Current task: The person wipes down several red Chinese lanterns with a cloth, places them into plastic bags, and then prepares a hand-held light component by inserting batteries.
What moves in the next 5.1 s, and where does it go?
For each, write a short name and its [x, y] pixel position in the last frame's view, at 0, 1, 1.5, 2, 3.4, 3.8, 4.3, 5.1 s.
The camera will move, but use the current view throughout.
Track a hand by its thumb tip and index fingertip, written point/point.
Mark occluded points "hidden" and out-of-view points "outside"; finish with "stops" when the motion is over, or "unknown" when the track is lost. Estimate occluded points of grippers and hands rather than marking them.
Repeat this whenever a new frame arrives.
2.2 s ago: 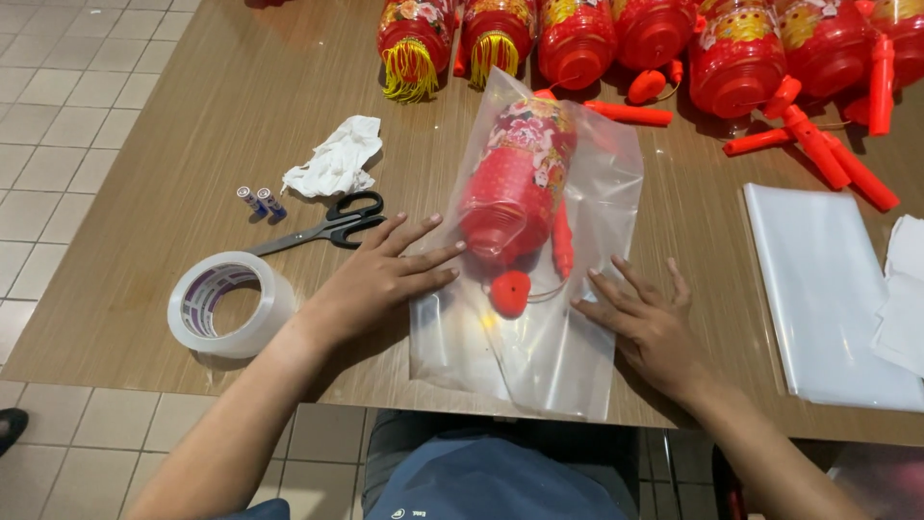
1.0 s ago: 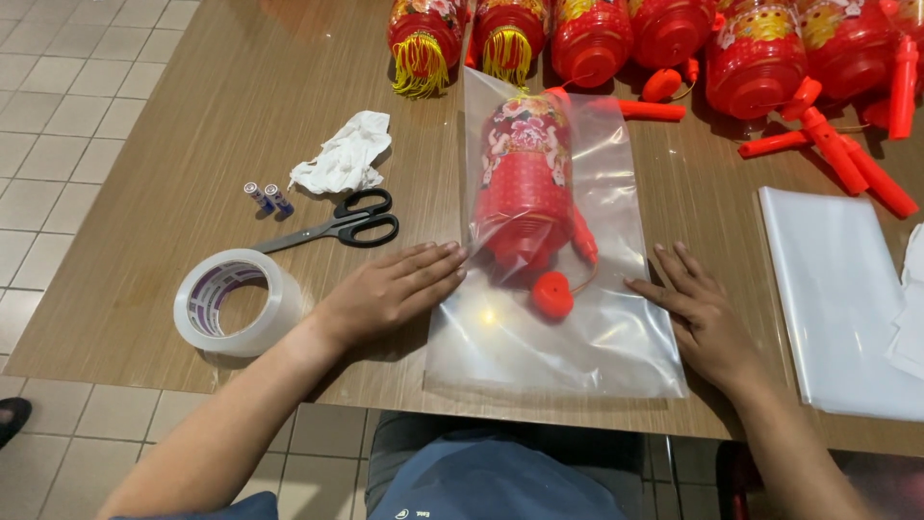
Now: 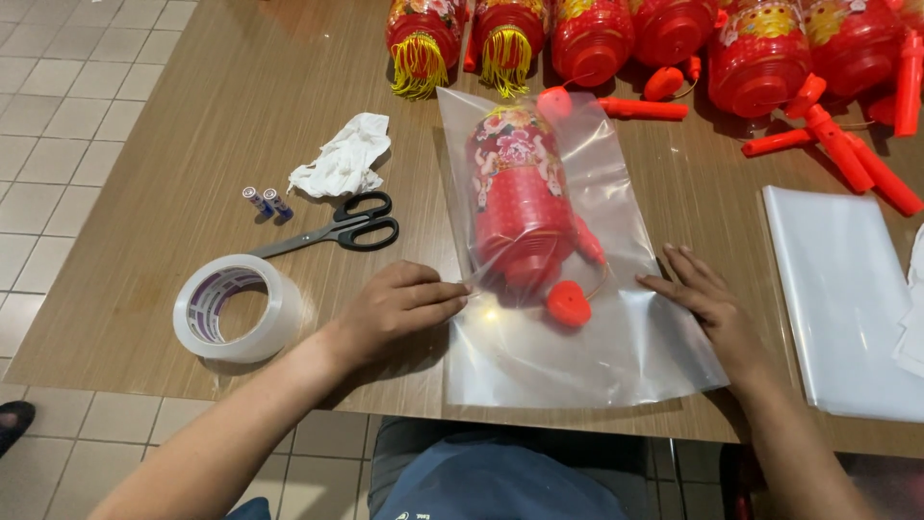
clear plastic bag: [560, 263] [533, 237] [542, 214] [543, 206] [519, 201] [517, 200] [502, 200] [497, 221]
red floral lantern: [518, 196] [510, 187] [516, 185] [514, 184] [488, 180] [494, 176] [484, 182] [471, 175]
roll of clear tape: [237, 309] [237, 309] [237, 309] [237, 309] [237, 309] [237, 309] [237, 309] [234, 280]
left hand: [447, 306]/[460, 299] [399, 271]/[417, 262] [418, 237]/[421, 255] [415, 218]/[422, 247] [517, 258]/[511, 209] [525, 254]/[516, 210] [461, 297]/[457, 252] [200, 329]/[208, 320]
right hand: [677, 301]/[648, 279] [638, 323]/[617, 307] [650, 296]/[622, 291] [657, 244]/[638, 241] [621, 236]/[640, 222] [538, 246]/[529, 215] [517, 253]/[526, 214] [264, 325]/[244, 297]

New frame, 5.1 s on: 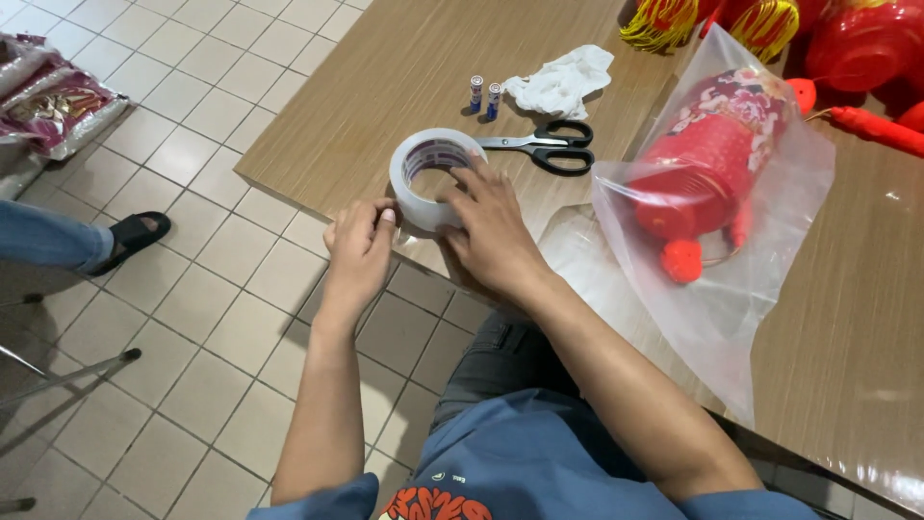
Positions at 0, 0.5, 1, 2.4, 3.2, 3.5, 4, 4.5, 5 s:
roll of clear tape: [439, 178] [506, 161] [523, 170] [547, 220] [538, 240] [540, 243] [518, 239] [513, 225] [516, 230]
left hand: [392, 211]/[395, 205] [442, 195]/[458, 197] [479, 211]/[475, 220] [550, 192]/[560, 195] [532, 191]/[547, 200] [549, 192]/[552, 198] [540, 191]/[542, 178] [525, 208]/[478, 114] [532, 219]/[502, 132]
right hand: [445, 229]/[437, 197] [505, 228]/[513, 209] [516, 236]/[518, 220] [519, 244]/[559, 165] [515, 247]/[535, 164] [544, 225]/[549, 177] [545, 191]/[535, 181] [529, 174]/[521, 165] [531, 183]/[524, 170]

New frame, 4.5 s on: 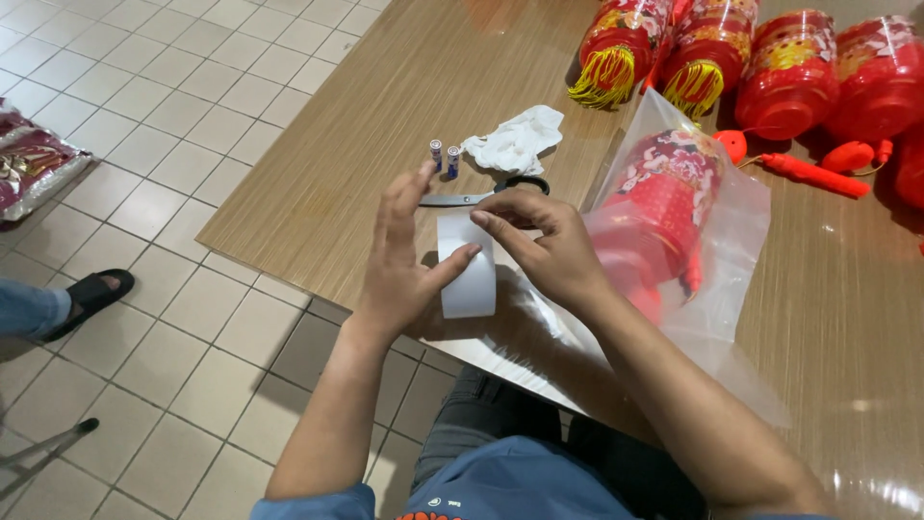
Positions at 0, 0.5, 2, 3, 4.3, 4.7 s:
black-handled scissors: [488, 198] [488, 198] [488, 198] [504, 203] [595, 227] [582, 230]
left hand: [478, 247]/[426, 166] [485, 257]/[452, 180] [486, 249]/[477, 204] [472, 251]/[458, 202] [481, 263]/[475, 218] [483, 265]/[476, 220]
right hand: [479, 217]/[471, 209] [481, 225]/[473, 214] [493, 187]/[480, 195] [531, 219]/[538, 194] [631, 253]/[641, 235] [611, 251]/[621, 238]

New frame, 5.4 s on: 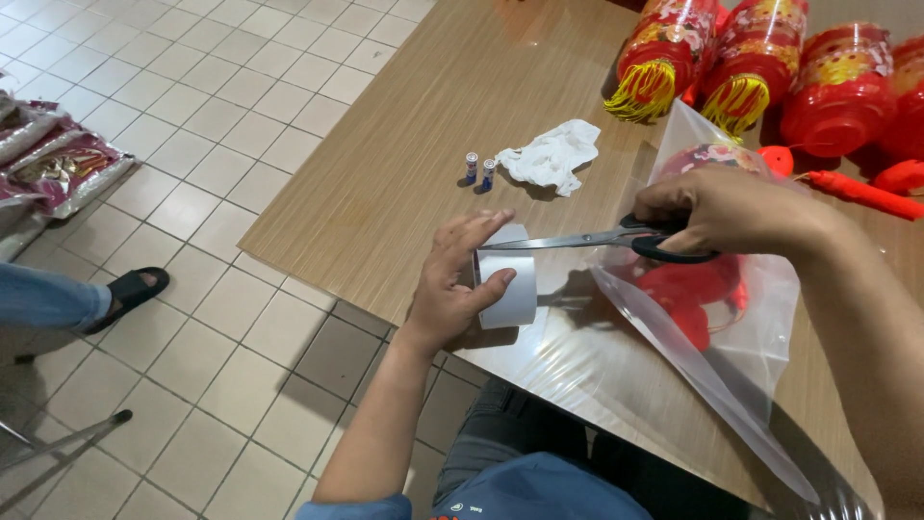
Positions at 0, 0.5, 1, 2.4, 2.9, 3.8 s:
roll of clear tape: [505, 277] [503, 278] [507, 278] [525, 266] [529, 267] [524, 254]
black-handled scissors: [608, 238] [636, 207] [563, 200] [523, 229] stops
strip of clear tape: [508, 221] [475, 178] [485, 176] [501, 168] [515, 188] [488, 218]
left hand: [512, 272]/[506, 223] [512, 276]/[462, 193] [520, 282]/[475, 195] [515, 244]/[497, 184] [516, 256]/[509, 195] [507, 282]/[479, 238]
right hand: [654, 251]/[656, 254] [679, 236]/[668, 201] [589, 225]/[607, 213] [595, 457]/[557, 407] [490, 316]/[510, 262] [484, 283]/[502, 261]

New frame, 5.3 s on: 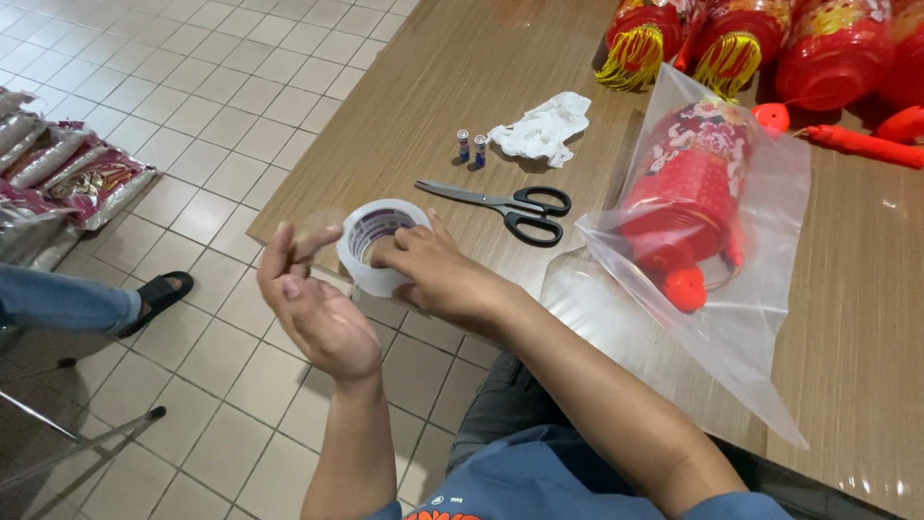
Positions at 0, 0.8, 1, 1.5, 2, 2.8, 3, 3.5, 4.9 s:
clear plastic bag: [700, 243] [700, 243] [700, 243] [693, 263] [683, 240] [689, 239] [686, 239] [686, 238] [706, 240]
red floral lantern: [687, 185] [687, 185] [687, 185] [687, 185] [683, 197] [679, 210] [675, 210] [680, 208] [697, 203]
roll of clear tape: [385, 247] [439, 264] stops
strip of clear tape: [306, 225] [721, 278] [785, 296] [820, 318] [830, 299] [888, 276] [880, 278] [891, 279] [743, 233]
left hand: [287, 286]/[280, 228] [662, 395]/[683, 286] [721, 386]/[760, 269] [558, 267]/[595, 231] [537, 271]/[551, 269] [553, 245]/[551, 280] [553, 251]/[541, 241] [664, 293]/[676, 249] [680, 274]/[689, 249]
right hand: [397, 295]/[373, 263] [736, 294]/[714, 283] [846, 312]/[835, 317] [786, 424]/[833, 320] [784, 385]/[860, 306] [811, 351]/[903, 296] [807, 351]/[895, 299] [808, 347]/[903, 293] [739, 249]/[746, 249]

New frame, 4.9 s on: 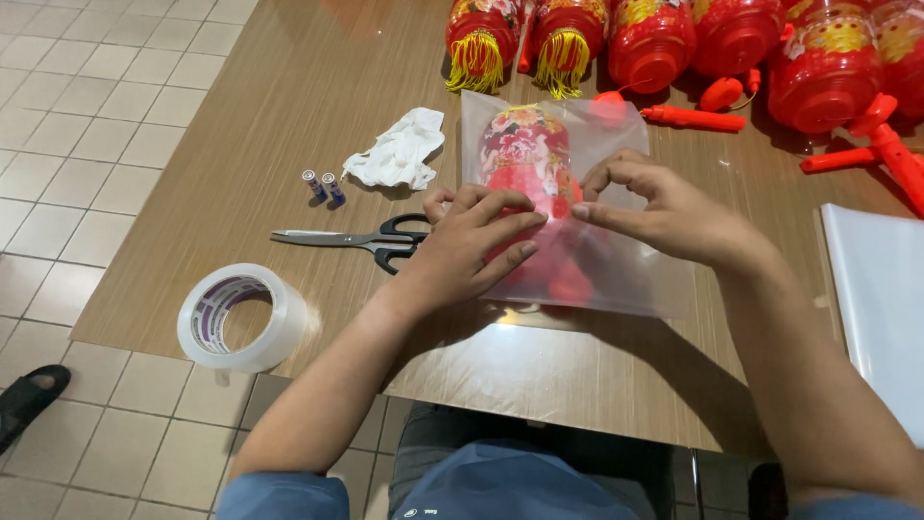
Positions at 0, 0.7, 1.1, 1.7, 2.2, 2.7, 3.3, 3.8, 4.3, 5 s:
strip of clear tape: [580, 199] [603, 234] [607, 238] [610, 211] [654, 209] [607, 217] [598, 218] [594, 217] [590, 219] [598, 220]
left hand: [534, 250]/[541, 223] [542, 251]/[556, 222] [558, 263]/[569, 230] [571, 274]/[578, 230] [563, 279]/[568, 237] stops
right hand: [579, 215]/[588, 213] [615, 234]/[640, 184] [627, 234]/[639, 204] [602, 251]/[631, 212] [660, 211]/[673, 210] [603, 215]/[613, 225] [595, 216]/[603, 232] [593, 215]/[600, 231] [590, 223]/[599, 231] [575, 224]/[598, 234]

